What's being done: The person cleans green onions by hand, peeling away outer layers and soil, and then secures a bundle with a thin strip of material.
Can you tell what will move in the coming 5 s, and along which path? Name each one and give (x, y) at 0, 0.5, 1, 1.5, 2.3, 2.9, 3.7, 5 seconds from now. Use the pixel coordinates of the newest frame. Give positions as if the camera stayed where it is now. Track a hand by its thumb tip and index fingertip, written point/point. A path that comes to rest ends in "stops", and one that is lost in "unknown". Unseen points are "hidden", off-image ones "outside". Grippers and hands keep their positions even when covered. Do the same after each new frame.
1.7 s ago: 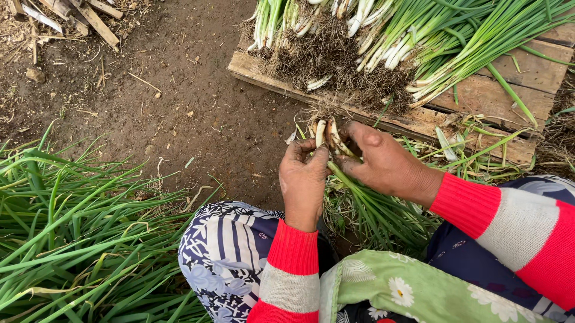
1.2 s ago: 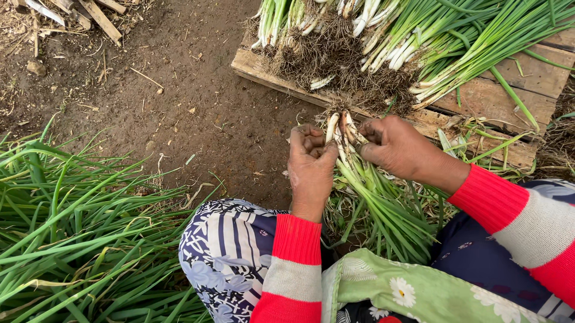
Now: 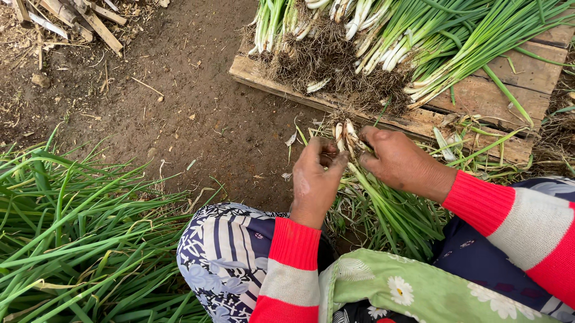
bunch of green onions: (376, 192) (370, 199) (367, 208) (375, 203) (391, 155) (357, 134) (339, 116) (339, 124)
left hand: (342, 154)/(335, 150) (348, 160)/(336, 156) (337, 165)/(336, 168) (331, 164)/(327, 165) (369, 140)/(354, 124) (345, 124)/(346, 115) (317, 95)/(332, 80) (318, 118)/(345, 87)
right hand: (360, 154)/(364, 149) (355, 165)/(365, 162) (359, 178)/(365, 175) (371, 159)/(371, 156) (394, 115)/(391, 85) (374, 160)/(365, 141) (389, 146)/(389, 147) (368, 144)/(372, 153)

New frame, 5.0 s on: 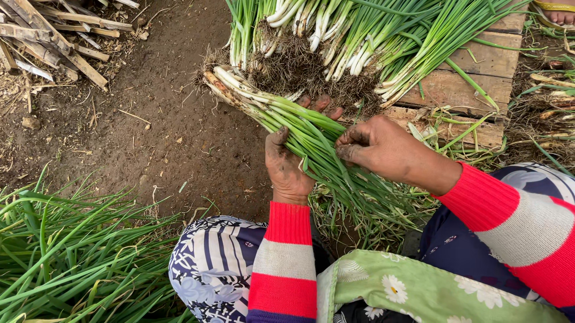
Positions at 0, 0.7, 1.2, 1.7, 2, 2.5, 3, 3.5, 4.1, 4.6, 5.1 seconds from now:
bunch of green onions: (305, 133) (297, 143) (315, 135) (276, 146) (285, 146) (289, 148) (295, 148) (322, 159) (317, 160) (316, 155) (329, 158)
left hand: (285, 130)/(307, 97) (272, 134)/(288, 112) (305, 129)/(300, 104) (240, 133)/(240, 124) (228, 135)/(232, 129) (257, 135)/(243, 119) (286, 150)/(265, 112) (327, 160)/(324, 138) (307, 164)/(301, 131) (318, 162)/(311, 131) (332, 163)/(321, 129)
right hand: (335, 148)/(340, 157) (359, 102)/(360, 110) (327, 162)/(348, 157) (375, 144)/(382, 147) (439, 76)/(431, 53) (376, 141)/(361, 141) (339, 151)/(333, 145) (326, 144)/(316, 120) (333, 133)/(331, 126) (326, 160)/(327, 162) (351, 142)/(345, 137)

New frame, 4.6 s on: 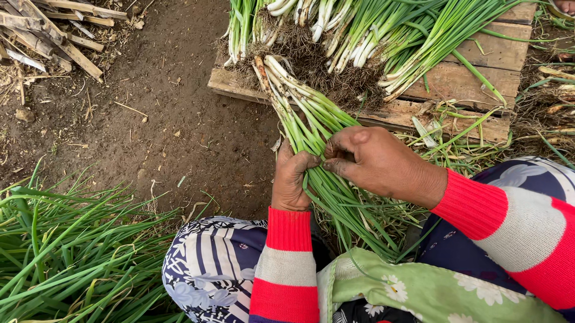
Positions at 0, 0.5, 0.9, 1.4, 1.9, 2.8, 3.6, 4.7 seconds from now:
bunch of green onions: (319, 151) (332, 154) (327, 162) (303, 148) (302, 150) (283, 146) (278, 148) (273, 147)
left hand: (321, 158)/(313, 125) (335, 158)/(324, 123) (336, 143)/(325, 120) (274, 132)/(254, 106) (279, 132)/(249, 106) (254, 134)/(228, 114) (249, 136)/(217, 118) (242, 136)/(224, 114)
right hand: (330, 156)/(330, 158) (356, 137)/(349, 132) (330, 154)/(329, 162) (387, 155)/(394, 146) (337, 149)/(338, 156) (350, 173)/(341, 169) (339, 153)/(344, 157) (375, 131)/(378, 150)

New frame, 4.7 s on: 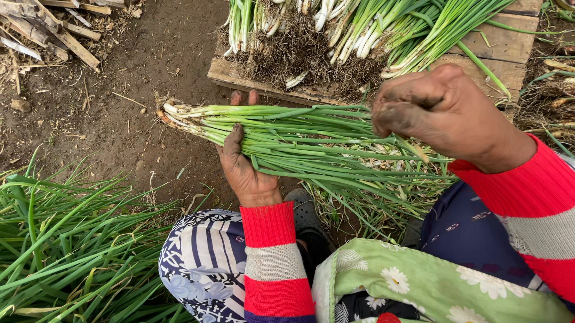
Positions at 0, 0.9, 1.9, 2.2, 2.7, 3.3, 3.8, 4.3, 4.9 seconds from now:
bunch of green onions: (274, 136) (258, 113) (260, 94) (248, 92) (258, 100) (244, 105) (216, 105) (205, 93) (183, 87)
left hand: (242, 125)/(224, 103) (195, 87)/(172, 51) (187, 55)/(192, 36) (174, 60)/(174, 45) (195, 78)/(192, 62) (161, 88)/(162, 81) (131, 118)/(135, 95) (140, 101)/(145, 82) (129, 89)/(107, 87)
right hand: (381, 116)/(383, 137) outside/(563, 35) (506, 52)/(483, 82) (403, 131)/(431, 138) (352, 105)/(352, 118) (385, 53)/(377, 72) (354, 125)/(348, 125) (319, 127)/(321, 131) (362, 53)/(370, 65)

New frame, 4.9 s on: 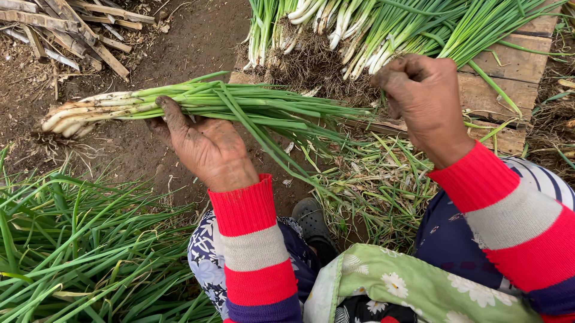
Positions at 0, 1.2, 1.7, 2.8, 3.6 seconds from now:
bunch of green onions: (211, 100) (204, 118) (199, 119) (236, 124) (225, 126)
left hand: (166, 101)/(147, 99) (153, 119)/(132, 144) (146, 126)/(141, 126) (181, 123)/(181, 120) (165, 122)/(165, 125)
right hand: (374, 74)/(381, 85) (355, 109)/(349, 127) (336, 150)/(332, 142) (321, 155)/(324, 154) (327, 163)/(324, 162)

